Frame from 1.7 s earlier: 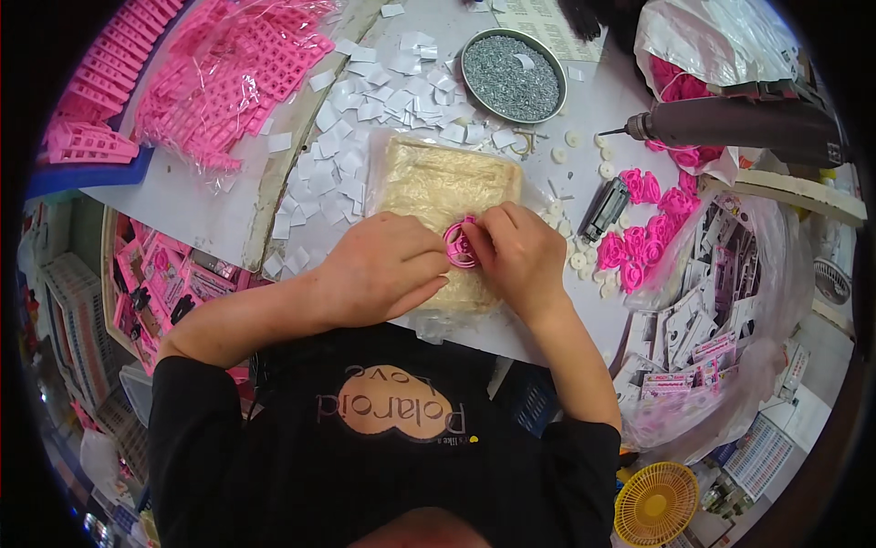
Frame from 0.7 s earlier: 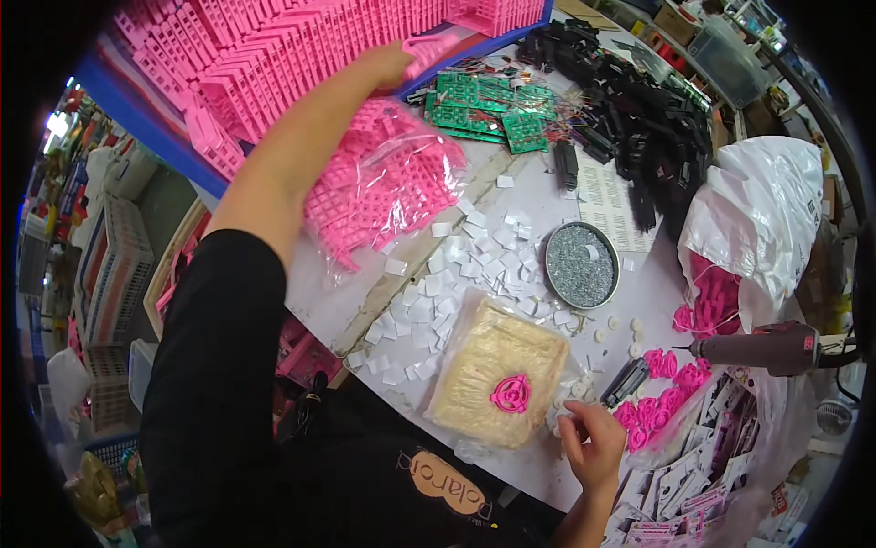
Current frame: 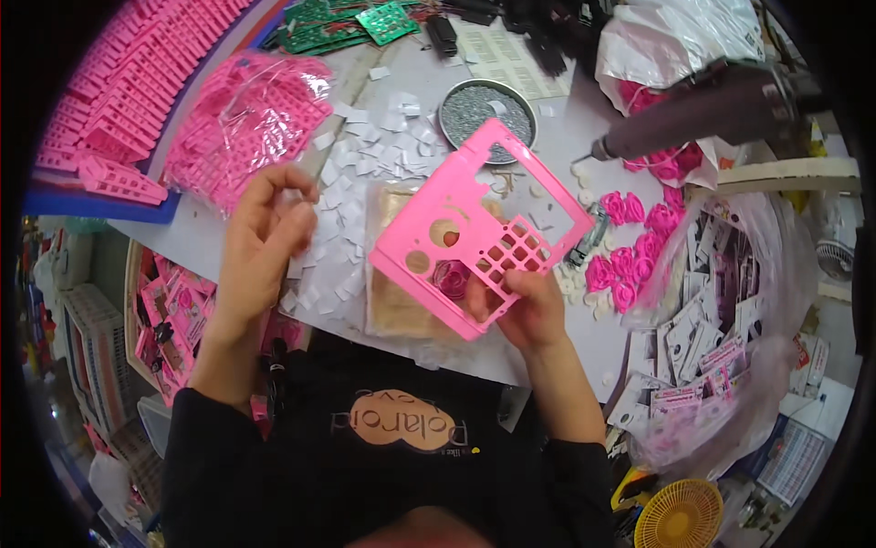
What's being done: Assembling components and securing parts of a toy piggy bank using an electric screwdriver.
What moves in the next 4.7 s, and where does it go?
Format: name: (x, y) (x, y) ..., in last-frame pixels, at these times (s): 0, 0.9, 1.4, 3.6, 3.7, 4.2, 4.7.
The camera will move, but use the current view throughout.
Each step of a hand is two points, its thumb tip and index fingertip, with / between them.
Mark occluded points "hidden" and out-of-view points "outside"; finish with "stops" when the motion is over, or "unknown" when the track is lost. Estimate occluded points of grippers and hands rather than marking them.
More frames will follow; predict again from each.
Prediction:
pink plastic front panel: (479, 226) (395, 225) (403, 231) (420, 245) (410, 238) (379, 204) (375, 205)
printed Hello Kitty face card: hidden hidden (718, 294) (403, 252) (393, 248) (371, 218) (362, 221)
left hand: (321, 232)/(323, 205) (342, 233)/(333, 157) (341, 244)/(356, 202) (390, 240)/(343, 162) (351, 190)/(349, 160) (287, 190)/(326, 168) (274, 188)/(318, 163)
right hand: (511, 278)/(478, 232) (667, 318)/(695, 315) (709, 306)/(718, 313) (425, 328)/(443, 235) (426, 321)/(436, 234) (446, 306)/(458, 242) (429, 311)/(443, 244)

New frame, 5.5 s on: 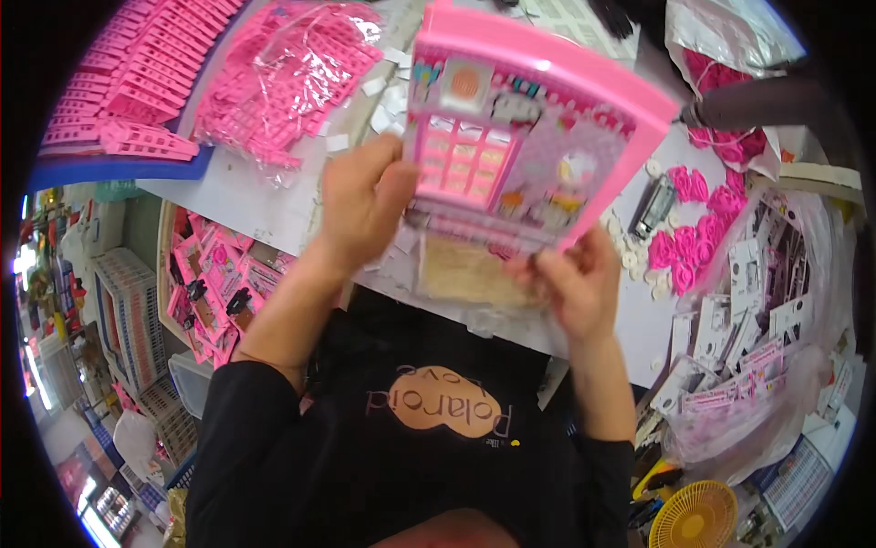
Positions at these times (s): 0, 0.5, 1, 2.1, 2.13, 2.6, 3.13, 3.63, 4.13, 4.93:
pink plastic front panel: (527, 137) (491, 235) (491, 221) (497, 217) stops
printed Hello Kitty face card: (509, 148) (494, 188) (495, 177) stops
small white plastic gear: hidden hidden hidden (604, 244) (591, 244) (518, 242) stops
grey electric screwdriver: (766, 103) (766, 103) (766, 103) (766, 103) (766, 103) (766, 103) (766, 103) (766, 103) (658, 231) (654, 251)
left hand: (410, 166)/(409, 171) (422, 231)/(450, 215) (464, 303)/(492, 259) (496, 280)/(509, 265) (502, 282)/(514, 269) (480, 269)/(479, 258) (528, 111)/(517, 102) (546, 68)/(537, 70) (506, 258)/(516, 249) (492, 285)/(514, 253)
right hand: (546, 250)/(548, 216) (541, 258)/(540, 205) (620, 225)/(625, 199) (587, 246)/(594, 235) (578, 253)/(585, 240) (529, 257)/(537, 246) (530, 239)/(538, 233) (725, 129)/(753, 112) (655, 274)/(665, 182) (590, 264)/(616, 220)

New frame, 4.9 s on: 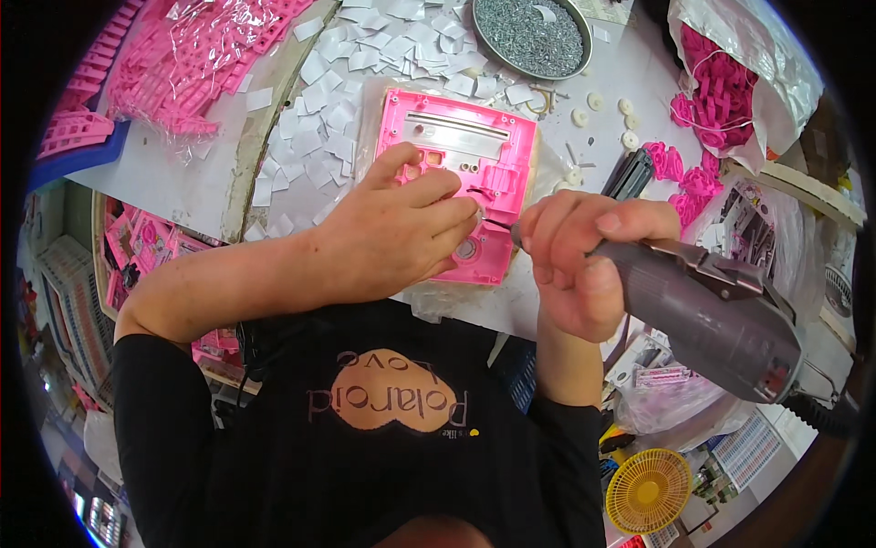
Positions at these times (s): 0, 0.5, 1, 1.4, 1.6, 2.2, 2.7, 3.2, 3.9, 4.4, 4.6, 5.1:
grey electric screwdriver: (677, 301) (621, 305) (757, 235) (823, 141) stops
pink button keypad: hidden hidden (294, 4) (329, 60) (393, 159) (425, 180) (434, 181) (414, 184) stops
green and brown circuit board with wires: hidden hidden outside outside outside outside outside hidden hidden hidden hidden (409, 35)
left hand: (440, 261)/(467, 226) (443, 257)/(449, 243) (261, 20)/outside (271, 44)/(300, 46) (357, 145)/(382, 146) (288, 184)/(308, 170) outside unknown
right hand: (574, 274)/(610, 220) (493, 249)/(527, 224) (697, 209)/(706, 147) (707, 259)/(788, 295) (406, 227)/(406, 185) (424, 169)/(424, 139) (386, 298)/(406, 184) (394, 281)/(399, 184) (474, 139)/(474, 117) (456, 100)/(449, 90) (451, 102)/(444, 92) (540, 54)/(496, 33)

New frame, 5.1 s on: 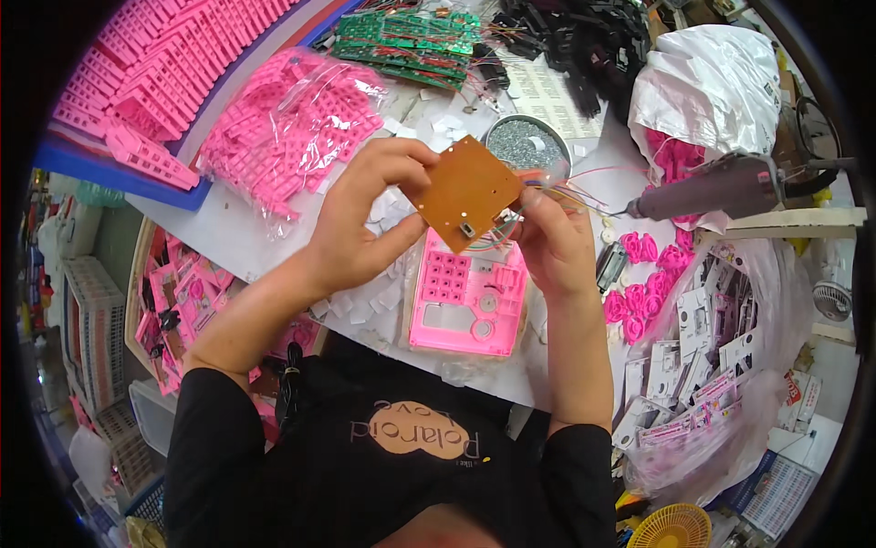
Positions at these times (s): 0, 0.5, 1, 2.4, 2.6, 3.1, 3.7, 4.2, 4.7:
grey electric screwdriver: (712, 192) (712, 192) (712, 192) (712, 192) (712, 192) (712, 192) (712, 192) (711, 157) (708, 244)
green and brown circuit board with wires: (463, 193) (430, 227) (398, 212) (463, 351) (471, 305) (458, 277) stops
left hand: (427, 217)/(437, 176) (405, 229)/(420, 215) (371, 209)/(399, 197) (433, 391)/(449, 365) (427, 387)/(450, 348) (412, 355)/(416, 309) (422, 337)/(433, 296) (545, 165)/(541, 159) (519, 210)/(509, 206)
right hand: (527, 190)/(502, 176) (510, 207)/(479, 209) (514, 206)/(469, 200) (474, 363)/(461, 319) (476, 308)/(477, 272) (471, 274)/(479, 230) (478, 313)/(481, 272) (681, 148)/(687, 123) (631, 240)/(655, 180)

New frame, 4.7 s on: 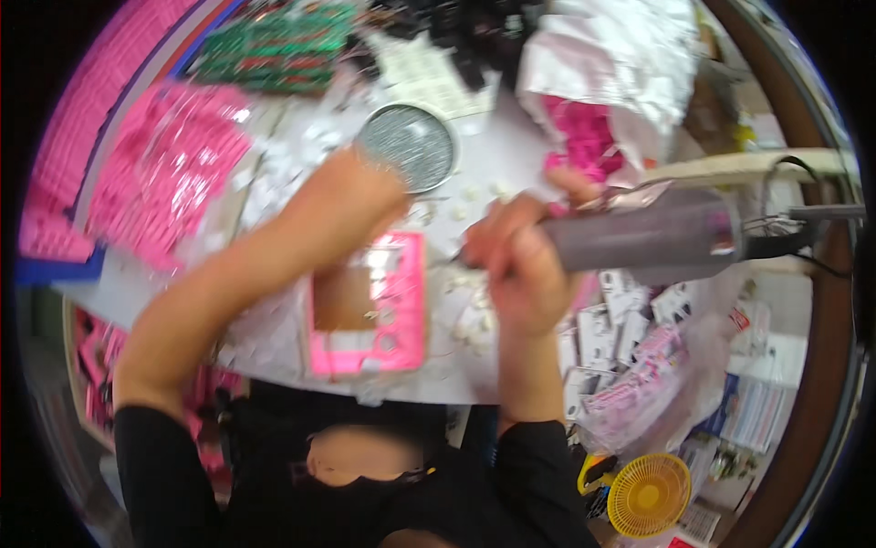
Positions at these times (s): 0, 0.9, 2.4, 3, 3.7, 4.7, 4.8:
grey electric screwdriver: (623, 237) (504, 348) (448, 306) (378, 366) (348, 366) (520, 186) (513, 187)
left hand: (401, 209)/(390, 206) (358, 324)/(346, 321) (381, 201)/(378, 193) (397, 131)/(389, 136) (334, 341)/(332, 330) (193, 389)/(206, 406) (198, 397)/(213, 416)
right hand: (522, 237)/(549, 155) (446, 347)/(461, 272) (432, 322)/(438, 243) (335, 357)/(353, 327) (355, 388)/(354, 314) (505, 172)/(464, 111) (504, 165)/(457, 108)

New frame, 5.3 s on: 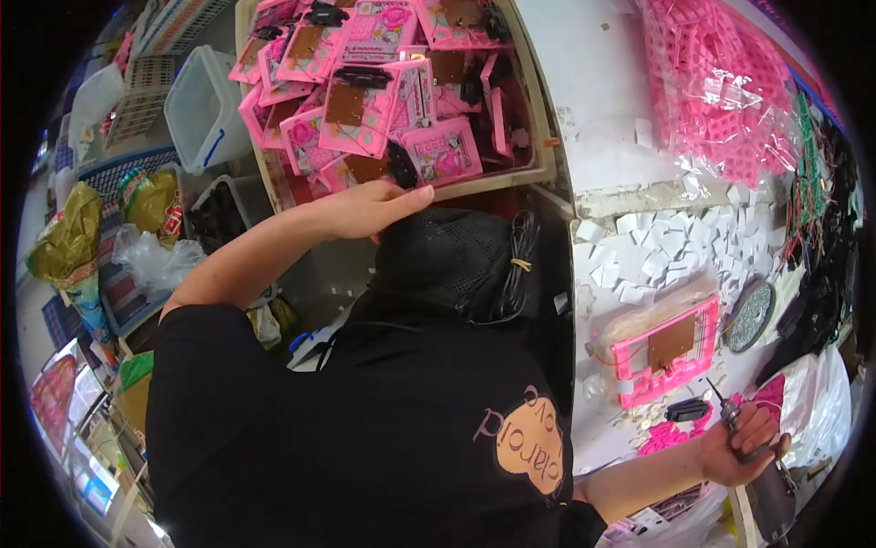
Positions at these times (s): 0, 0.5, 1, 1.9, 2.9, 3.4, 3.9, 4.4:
beige crate of assembled pink panels: (390, 96) (375, 111) (457, 80) stops
left hand: (429, 191)/(411, 218) (424, 209)/(407, 228) (476, 213)/(473, 197) (612, 361)/(623, 355) (646, 346)/(648, 346) stops
right hand: (768, 461)/(785, 436) (767, 458)/(777, 439) (682, 402)/(721, 391) (634, 385)/(656, 379) (652, 361)/(656, 361) (652, 360)/(655, 358) (648, 365)/(666, 365) (645, 367)/(652, 365)

